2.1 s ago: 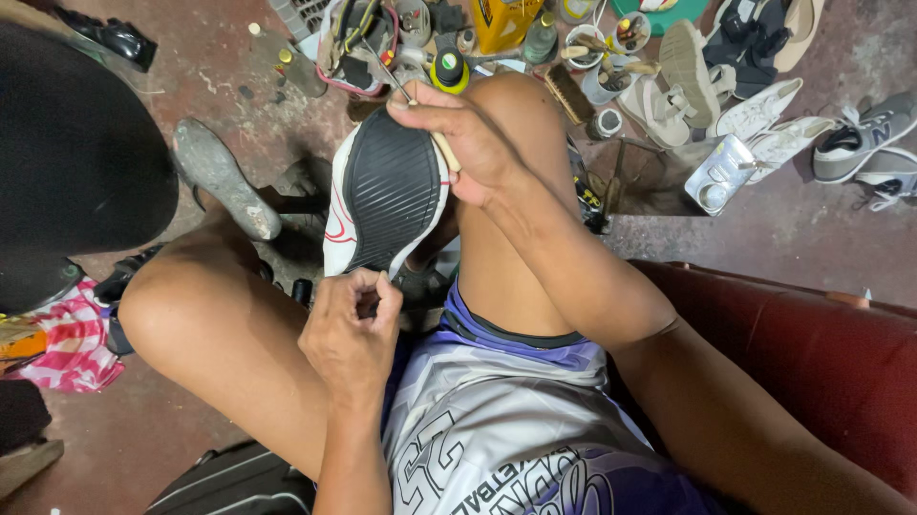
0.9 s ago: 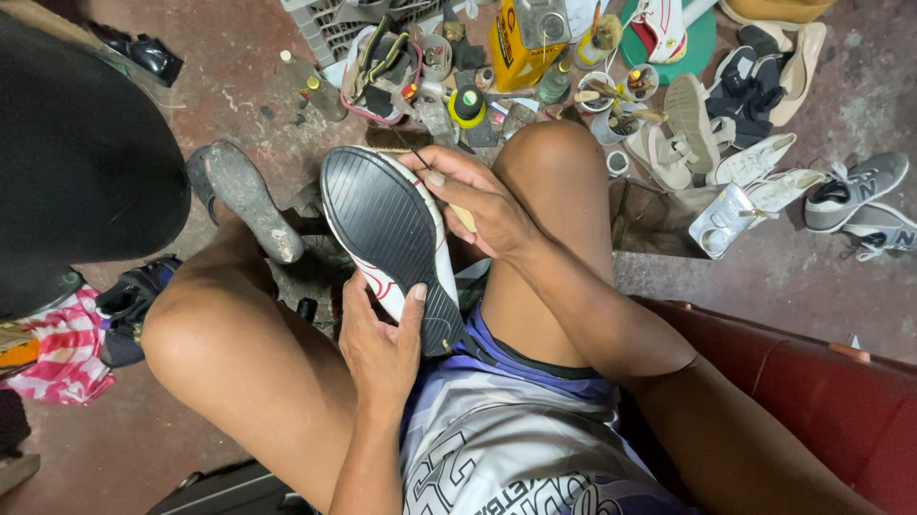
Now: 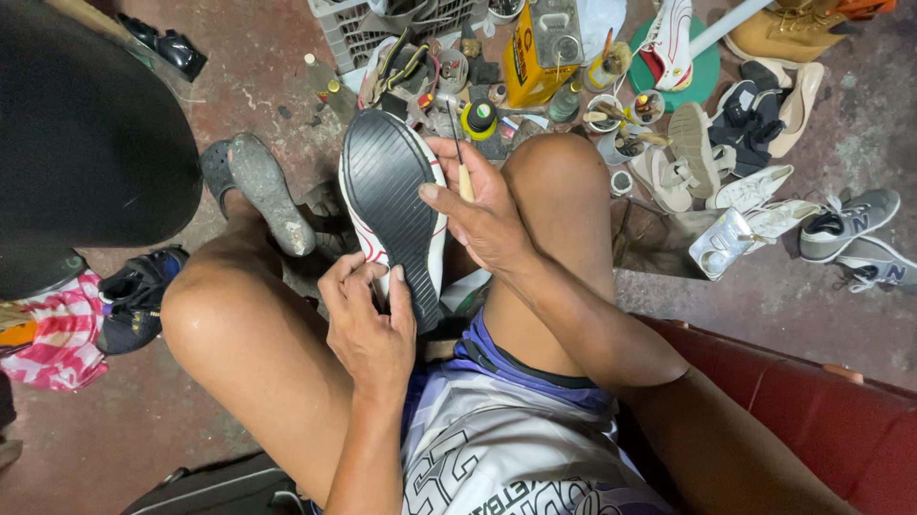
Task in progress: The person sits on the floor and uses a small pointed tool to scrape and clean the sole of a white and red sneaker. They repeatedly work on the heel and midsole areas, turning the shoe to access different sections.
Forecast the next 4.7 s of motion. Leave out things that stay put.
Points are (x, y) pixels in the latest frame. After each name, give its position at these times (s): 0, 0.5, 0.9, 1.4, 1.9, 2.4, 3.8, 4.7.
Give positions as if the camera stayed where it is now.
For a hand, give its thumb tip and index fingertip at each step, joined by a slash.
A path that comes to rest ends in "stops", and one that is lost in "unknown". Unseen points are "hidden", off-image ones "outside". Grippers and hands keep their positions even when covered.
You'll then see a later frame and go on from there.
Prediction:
white and red sneaker with black sole: (396, 215) (388, 211) (413, 188) (403, 211) (289, 235) (275, 241) (301, 243) (305, 243)
pointed tool with wooden handle: (461, 166) (461, 164) (487, 153) (472, 146) (465, 288) (434, 331) (419, 325) (417, 318)
left hand: (398, 270)/(378, 268) (387, 269)/(375, 272) (315, 290)/(323, 283) (427, 287)/(411, 243) (333, 295)/(361, 262) (316, 299)/(347, 265) (369, 306)/(366, 273) (392, 317)/(376, 275)
right hand: (423, 190)/(420, 144) (418, 195)/(417, 144) (450, 165)/(449, 121) (433, 155)/(436, 130) (462, 294)/(441, 267) (460, 347)/(434, 320) (464, 347)/(432, 320) (454, 342)/(430, 309)

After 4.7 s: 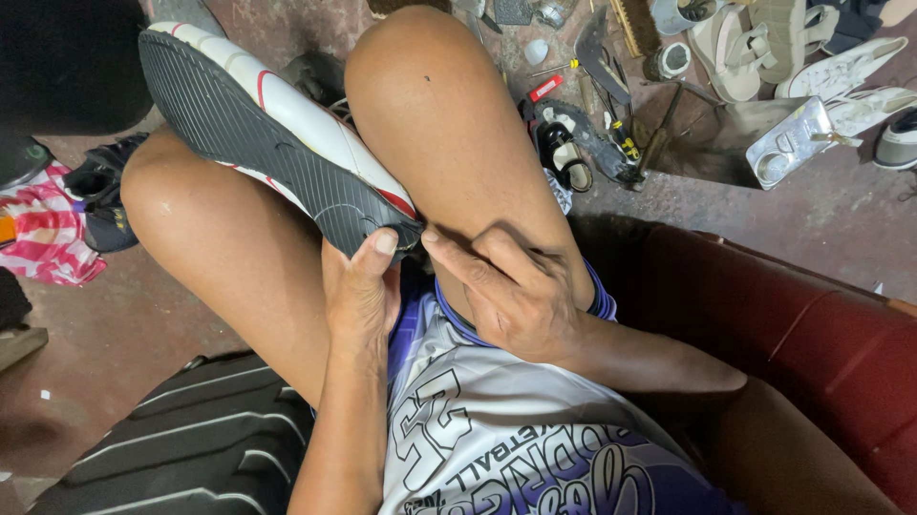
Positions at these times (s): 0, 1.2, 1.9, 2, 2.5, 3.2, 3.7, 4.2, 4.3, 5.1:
white and red sneaker with black sole: (275, 139) (267, 142) (267, 140) (267, 141) (262, 144) (254, 146) (253, 150) (249, 185) (242, 183) (240, 177)
pointed tool with wooden handle: (420, 240) (431, 241) (428, 243) (429, 243) (424, 243) (418, 234) (414, 230) (426, 273) (423, 275) (424, 257)
left hand: (390, 236)/(370, 181) (383, 240)/(375, 192) (396, 246)/(371, 192) (402, 244)/(369, 191) (403, 247)/(367, 194) (408, 242)/(374, 200) (409, 241)/(371, 201) (400, 283)/(377, 233) (396, 284)/(379, 232) (414, 269)/(364, 212)
right hand: (464, 269)/(436, 230) (483, 275)/(446, 241) (478, 279)/(445, 243) (475, 275)/(445, 239) (470, 276)/(436, 239) (460, 277)/(430, 236) (449, 278)/(424, 235) (476, 309)/(442, 276) (479, 314)/(437, 279) (470, 295)/(437, 256)

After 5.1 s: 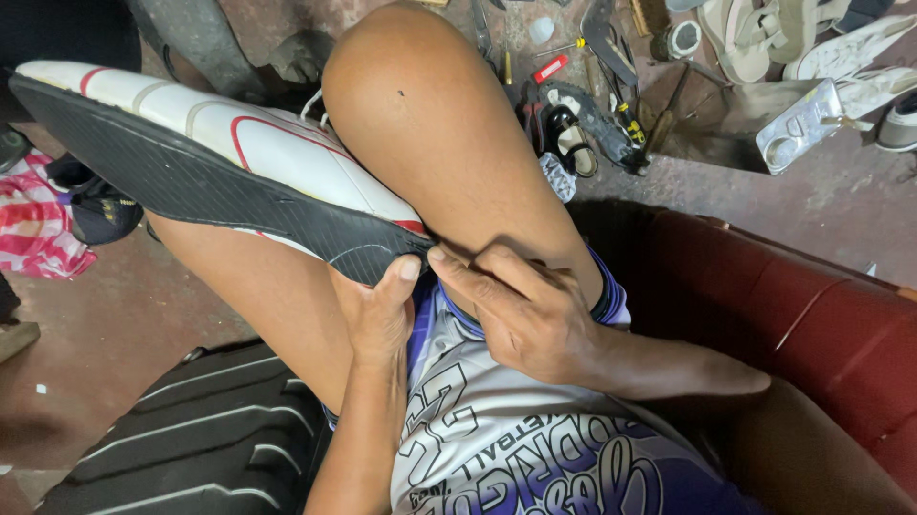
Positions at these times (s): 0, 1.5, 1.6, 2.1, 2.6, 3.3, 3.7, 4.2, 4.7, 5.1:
pointed tool with wooden handle: (426, 250) (423, 245) (426, 248) (414, 239) (407, 234) (399, 227) (396, 228) (388, 227) (401, 238) (411, 257)
left hand: (415, 261)/(360, 201) (402, 254)/(363, 197) (402, 260)/(364, 197) (411, 255)/(366, 200) (415, 252)/(363, 202) (409, 248)/(357, 199) (412, 251)/(364, 202) (413, 249)/(370, 200) (395, 273)/(366, 201) (407, 264)/(359, 203)
right hand: (475, 289)/(440, 250) (488, 287)/(441, 245) (483, 287)/(441, 246) (459, 286)/(427, 240) (448, 286)/(418, 238) (445, 279)/(411, 231) (445, 283)/(406, 229) (439, 278)/(398, 228) (451, 285)/(410, 238) (469, 290)/(426, 250)

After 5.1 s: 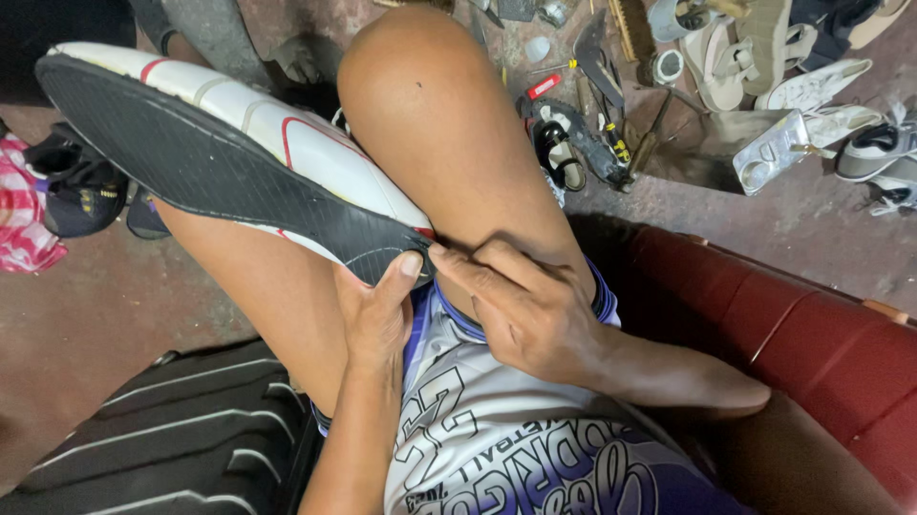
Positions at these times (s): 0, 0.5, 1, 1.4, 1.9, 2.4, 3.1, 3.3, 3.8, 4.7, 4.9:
white and red sneaker with black sole: (241, 157) (236, 150) (236, 153) (234, 153) (240, 151) (246, 155) (238, 151) (240, 151) (243, 152) (224, 183) (224, 177)
pointed tool with wooden handle: (427, 249) (419, 237) (411, 231) (407, 230) (415, 237) (416, 235) (398, 222) (391, 219) (388, 219) (426, 249) (413, 255)
left hand: (416, 259)/(367, 198) (420, 256)/(381, 203) (420, 253)/(386, 206) (422, 249)/(382, 199) (404, 256)/(372, 202) (410, 251)/(380, 201) (408, 242)/(385, 198) (405, 240)/(381, 194) (398, 236)/(379, 191) (400, 287)/(378, 213) (399, 278)/(376, 213)
right hand: (481, 285)/(444, 242) (475, 280)/(431, 239) (468, 271)/(420, 231) (459, 273)/(417, 230) (474, 279)/(431, 238) (462, 275)/(426, 238) (440, 270)/(408, 225) (440, 266)/(402, 222) (442, 255)/(399, 222) (411, 260)/(408, 236) (396, 257)/(390, 235)

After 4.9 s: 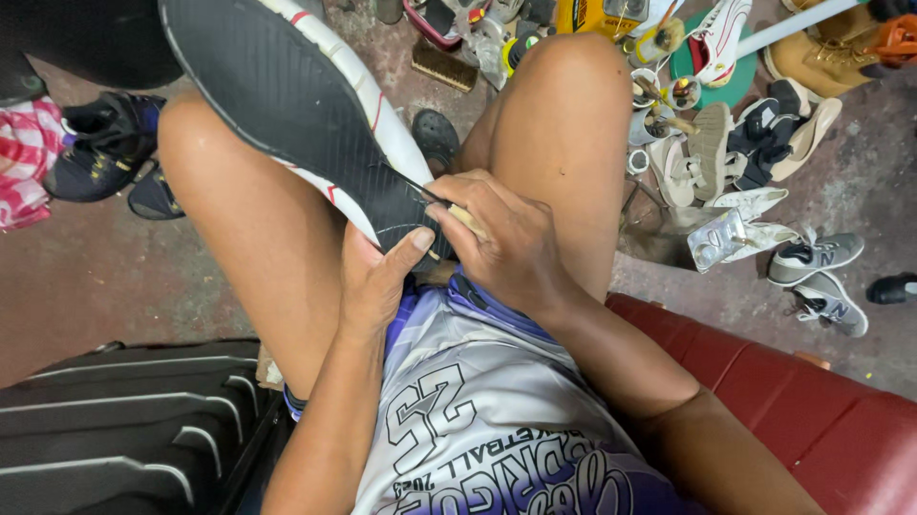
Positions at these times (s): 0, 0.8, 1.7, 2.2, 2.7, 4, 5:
white and red sneaker with black sole: (312, 114) (357, 115) (337, 109) (335, 108) (332, 118) (384, 117) (424, 131)
pointed tool with wooden handle: (450, 209) (533, 117) (462, 203) (462, 202) (454, 194) (508, 206) (544, 179)
left hand: (427, 236)/(412, 187) (444, 233)/(442, 203) (443, 223)/(429, 188) (442, 224)/(428, 187) (443, 232)/(426, 188) (476, 248)/(450, 202) (368, 165)/(432, 132)
right hand: (433, 212)/(439, 184) (517, 134)/(514, 88) (493, 243)/(473, 204) (496, 244)/(474, 204) (485, 238)/(463, 198) (485, 212)/(493, 183) (515, 196)/(507, 178)

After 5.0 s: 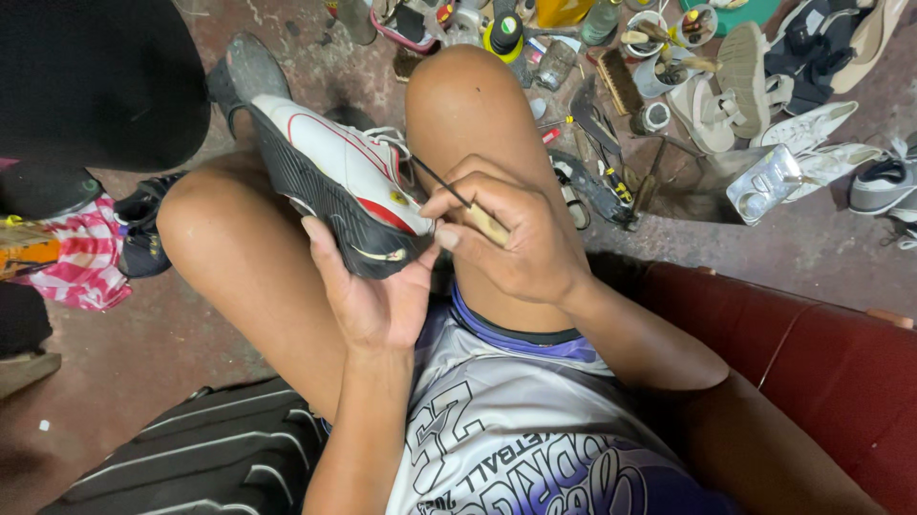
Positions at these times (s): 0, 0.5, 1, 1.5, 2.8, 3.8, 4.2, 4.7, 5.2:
white and red sneaker with black sole: (344, 186) (333, 178) (347, 184) (401, 203) (388, 252) (367, 252) (361, 255) (362, 255) (368, 252)
pointed tool with wooden handle: (470, 207) (472, 190) (480, 173) (468, 161) (448, 195) (437, 282) (426, 312) (385, 294) (392, 290)
left hand: (303, 229)/(369, 176) (323, 240)/(376, 148) (387, 255)/(409, 143) (397, 314)/(402, 311) (437, 246)/(338, 197) (365, 298)/(319, 177) (346, 298)/(310, 177) (350, 296)/(309, 176) (355, 289)/(318, 177)
right hand: (442, 232)/(431, 214) (442, 231)/(453, 173) (426, 243)/(460, 131) (434, 263)/(428, 131) (441, 211)/(433, 168) (446, 292)/(413, 261) (438, 309)/(400, 286) (435, 309)/(397, 290) (440, 314)/(400, 283)

